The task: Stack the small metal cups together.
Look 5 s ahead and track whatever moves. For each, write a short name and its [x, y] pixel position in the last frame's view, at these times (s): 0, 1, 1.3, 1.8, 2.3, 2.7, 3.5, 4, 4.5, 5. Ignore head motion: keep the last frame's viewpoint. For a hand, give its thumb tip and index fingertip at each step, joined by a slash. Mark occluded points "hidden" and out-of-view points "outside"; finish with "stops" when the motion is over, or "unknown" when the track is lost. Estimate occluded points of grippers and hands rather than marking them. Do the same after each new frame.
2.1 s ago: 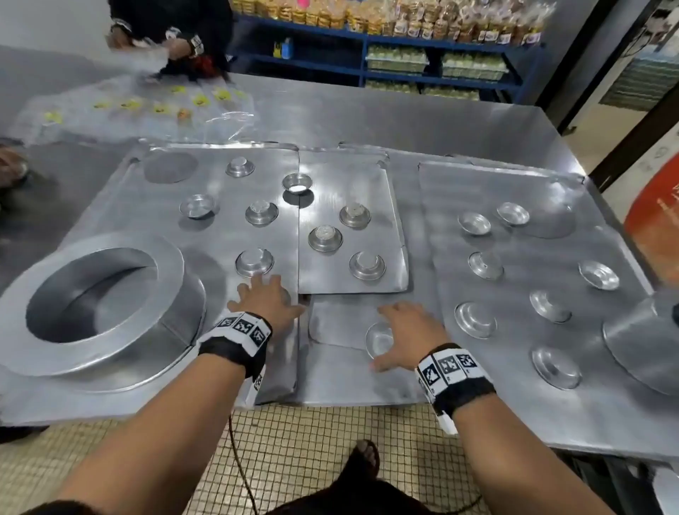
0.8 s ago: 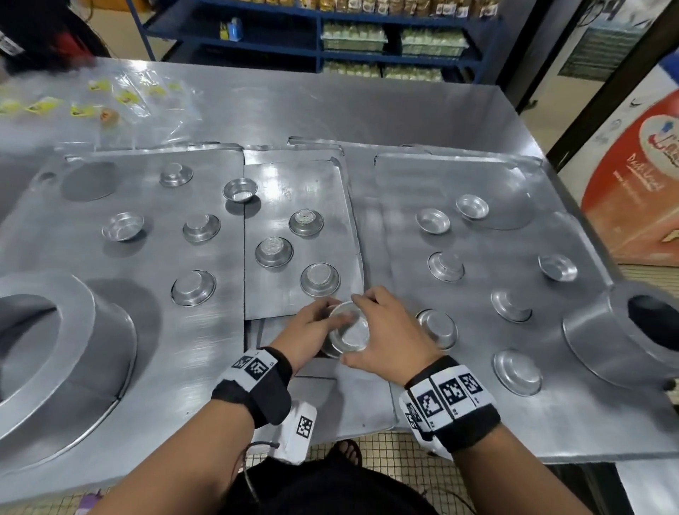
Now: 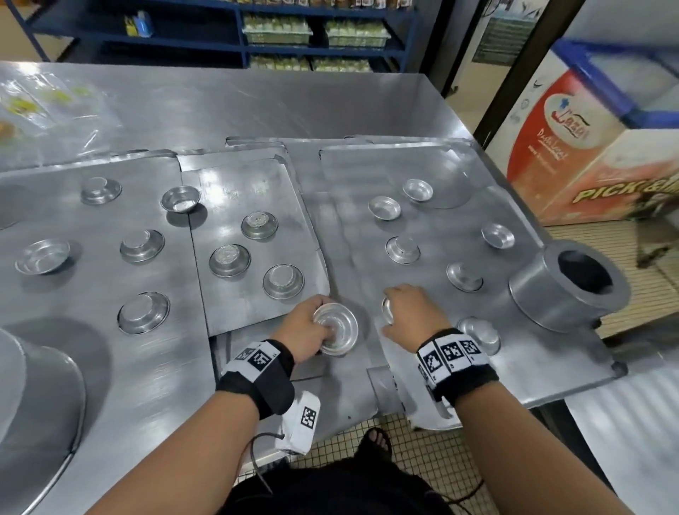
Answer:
small metal cup: [335, 328] [388, 326] [393, 332] hidden hidden hidden hidden hidden hidden hidden
small metal cup: [393, 310] [401, 295] [394, 308] [399, 318] [409, 321] [412, 325] [415, 331] [406, 339] hidden hidden
small metal cup: [480, 336] [480, 336] [480, 336] [480, 336] [469, 334] [467, 333] [453, 305] [416, 311] [396, 312] [392, 309]
left hand: [331, 335]/[341, 315] [389, 279]/[393, 298] [395, 314]/[396, 304] [407, 317]/[410, 304] [412, 319]/[419, 307] [418, 321]/[425, 310] [436, 289]/[433, 306] [419, 313]/[421, 306] [400, 308]/[409, 299] [398, 306]/[402, 296]
right hand: [387, 328]/[387, 300] [397, 317]/[417, 279] [400, 331]/[416, 294] [427, 345]/[426, 296] [472, 349]/[487, 330] [473, 339]/[483, 323] [451, 322]/[475, 287] [431, 333]/[449, 302] [435, 322]/[429, 293] [449, 283]/[477, 260]

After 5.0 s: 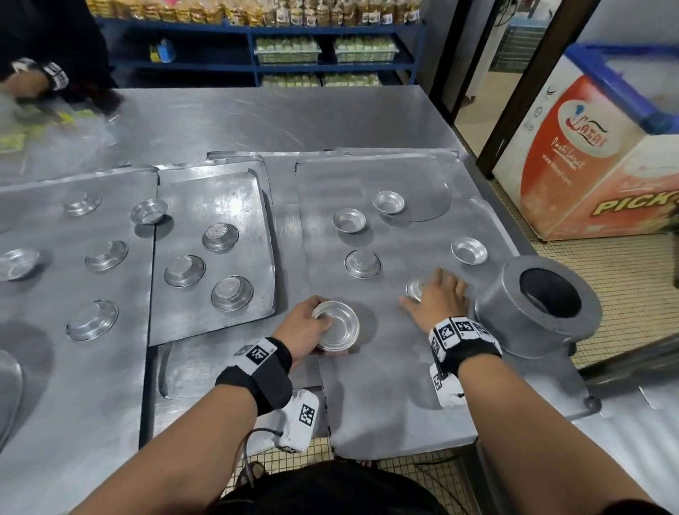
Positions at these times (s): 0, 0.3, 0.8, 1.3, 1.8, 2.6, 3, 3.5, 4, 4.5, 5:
small metal cup: [336, 325] [328, 325] [316, 325] [266, 338] hidden hidden hidden hidden hidden hidden hidden
small metal cup: [420, 291] [415, 292] [348, 285] [270, 309] [202, 333] [166, 355] [183, 341] [239, 334] hidden hidden hidden
small metal cup: [231, 293] [231, 293] [231, 293] [231, 293] [231, 293] [221, 294] [192, 299] [239, 307] [286, 310] [301, 310] [302, 312]
left hand: [332, 322]/[339, 312] [323, 325]/[333, 313] [316, 288]/[321, 303] [276, 315]/[279, 305] [205, 334]/[206, 318] [172, 352]/[169, 338] [170, 311]/[188, 318] [237, 312]/[241, 301] [283, 308]/[283, 296] [300, 305]/[301, 296] [298, 306]/[300, 297]
right hand: [403, 300]/[436, 276] [404, 302]/[427, 286] [335, 305]/[352, 265] [273, 337]/[281, 301] [220, 361]/[206, 303] [215, 309]/[223, 280] [182, 324]/[188, 276] [235, 331]/[240, 286] [306, 335]/[292, 289] [352, 274]/[366, 254] [345, 276]/[366, 252]

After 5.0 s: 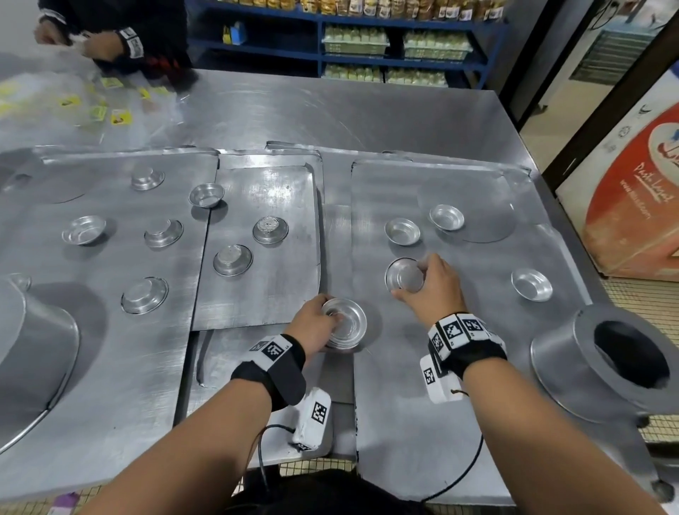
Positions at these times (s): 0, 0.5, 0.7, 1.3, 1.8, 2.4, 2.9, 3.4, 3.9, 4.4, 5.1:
small metal cup: [344, 323] [349, 334] [352, 342] hidden hidden hidden hidden hidden hidden hidden hidden
small metal cup: [404, 276] [368, 303] [363, 312] [372, 324] [389, 320] [395, 318] [381, 316] [360, 317] hidden hidden hidden
small metal cup: [532, 285] [532, 285] [532, 285] [532, 285] [532, 285] [523, 276] [486, 282] [392, 287] [337, 309] [335, 301] [327, 295]
left hand: [341, 317]/[344, 308] [349, 279]/[366, 307] [369, 295]/[367, 308] [375, 326]/[374, 312] [391, 319]/[391, 305] [392, 321]/[396, 305] [382, 314]/[382, 301] [367, 273]/[367, 294] [341, 314]/[342, 299] [343, 299]/[338, 286] [314, 300]/[332, 280]
right hand: [393, 293]/[419, 271] [356, 326]/[379, 288] [354, 337]/[374, 294] [376, 351]/[386, 304] [460, 307]/[466, 294] [505, 280]/[554, 268] [466, 290]/[494, 288] [380, 316]/[396, 265] [328, 345]/[333, 288] [375, 291]/[379, 249] [383, 253]/[400, 228]

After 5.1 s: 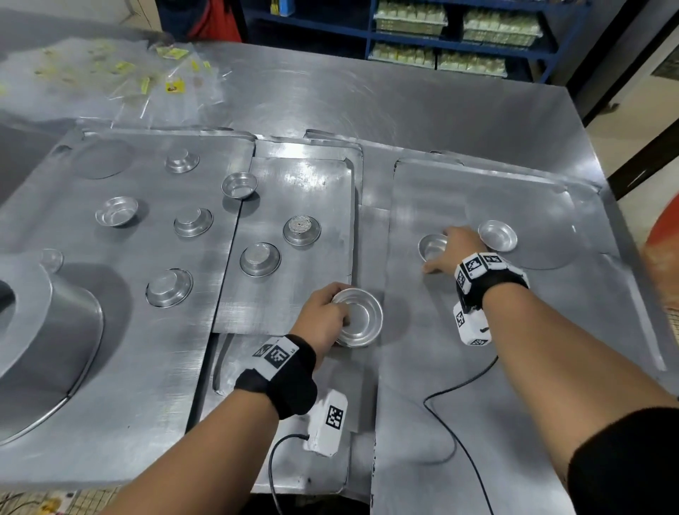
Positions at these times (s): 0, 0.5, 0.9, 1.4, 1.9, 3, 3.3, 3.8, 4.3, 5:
small metal cup: [356, 316] [330, 328] hidden hidden hidden hidden hidden hidden hidden hidden
small metal cup: [434, 247] [372, 281] [323, 322] [303, 335] [292, 355] [288, 385] stops
small metal cup: [498, 236] [498, 236] [498, 236] [498, 236] [498, 236] [498, 236] [498, 236] [498, 236] [486, 234] [396, 261]
small metal cup: [301, 230] [301, 230] [301, 230] [301, 230] [301, 230] [301, 230] [301, 230] [308, 232] [315, 234] [302, 264]
left hand: [342, 321]/[364, 301] [333, 285]/[347, 295] [316, 311]/[326, 307] [292, 337]/[308, 319] [279, 358]/[299, 339] [290, 353]/[301, 333] [309, 288]/[316, 275] [322, 230]/[314, 215] [311, 235]/[305, 235] [298, 242]/[302, 247]
right hand: [422, 272]/[443, 244] [354, 318]/[370, 252] [305, 362]/[315, 286] [284, 374]/[304, 304] [303, 358]/[306, 348] [304, 370]/[321, 356] [378, 312]/[380, 309] [467, 248]/[476, 242] [469, 247]/[494, 231] [377, 290]/[401, 241]

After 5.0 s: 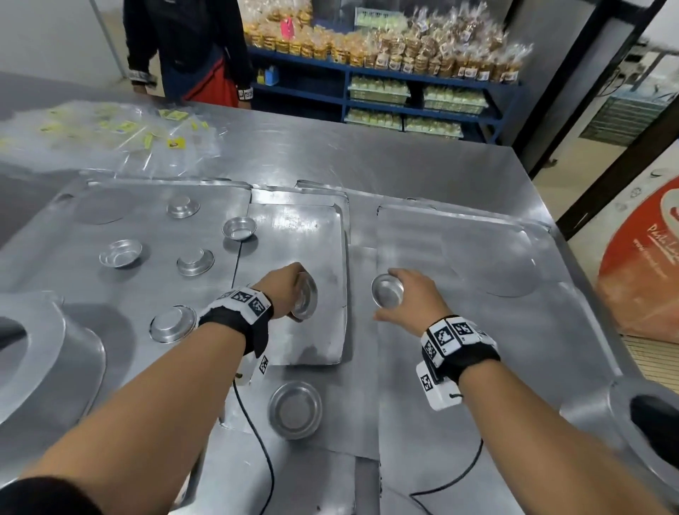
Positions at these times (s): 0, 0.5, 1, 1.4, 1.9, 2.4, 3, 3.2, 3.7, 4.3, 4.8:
small metal cup: [387, 291] [265, 339] [192, 359] [176, 370] [172, 380] [159, 388] [143, 388] [147, 385] hidden hidden hidden
small metal cup: [303, 296] [237, 342] hidden hidden hidden hidden hidden hidden hidden hidden hidden
small metal cup: [259, 294] [259, 294] [259, 294] [259, 294] [259, 294] [256, 294] [223, 302] [183, 320] [153, 368] [152, 390] [147, 393]
left hand: [300, 276]/[303, 281] [238, 334]/[249, 324] [193, 364]/[204, 344] [175, 371]/[186, 347] [159, 384]/[181, 360] [144, 393]/[169, 369] [132, 389]/[154, 368] [138, 364]/[151, 364] [147, 372]/[157, 355] [127, 390]/[136, 373] [123, 390]/[132, 374]
right hand: [373, 317]/[390, 273] [251, 379]/[267, 306] [167, 405]/[193, 326] [146, 416]/[171, 342] [220, 347]/[238, 318] [239, 302]/[261, 293] [209, 318]/[225, 281] [154, 345]/[181, 301] [122, 405]/[140, 353] [156, 344]/[170, 312] [155, 336]/[169, 313]

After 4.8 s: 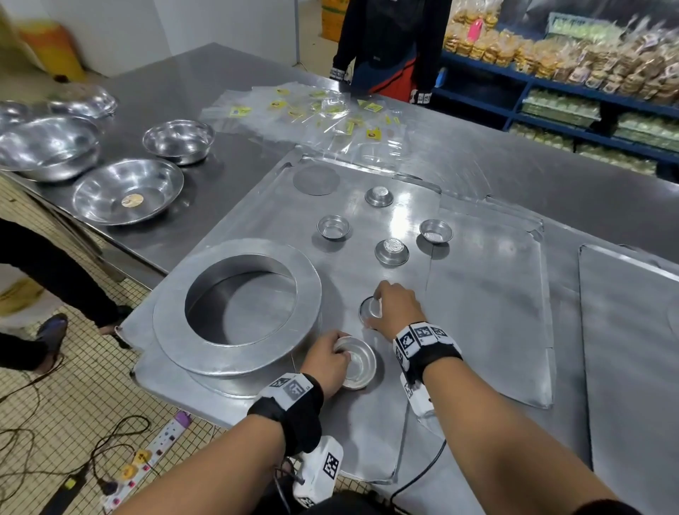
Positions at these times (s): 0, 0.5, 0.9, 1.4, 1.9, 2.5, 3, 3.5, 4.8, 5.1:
small metal cup: [354, 362] [364, 356] [370, 343] hidden hidden hidden hidden hidden hidden hidden
small metal cup: [372, 310] [390, 315] [401, 311] [382, 328] [370, 330] [366, 327] [366, 329] [372, 324] hidden hidden
small metal cup: [392, 252] [392, 252] [392, 252] [392, 252] [392, 252] [390, 251] [389, 265] [388, 291] [398, 263] [397, 260]
left hand: [345, 353]/[352, 342] [354, 350]/[365, 341] [363, 340]/[374, 331] [390, 328]/[387, 318] [370, 326]/[372, 313] [360, 321]/[363, 310] [362, 325]/[363, 313] [360, 274]/[380, 301] [393, 264]/[400, 249] [392, 259]/[397, 246]
right hand: [369, 313]/[380, 296] [381, 329]/[397, 301] [384, 325]/[414, 291] [380, 355]/[402, 318] [403, 307]/[400, 286] [384, 259]/[406, 243] [381, 274]/[401, 256] [379, 302]/[404, 270] [434, 263]/[441, 250] [421, 237]/[445, 227]

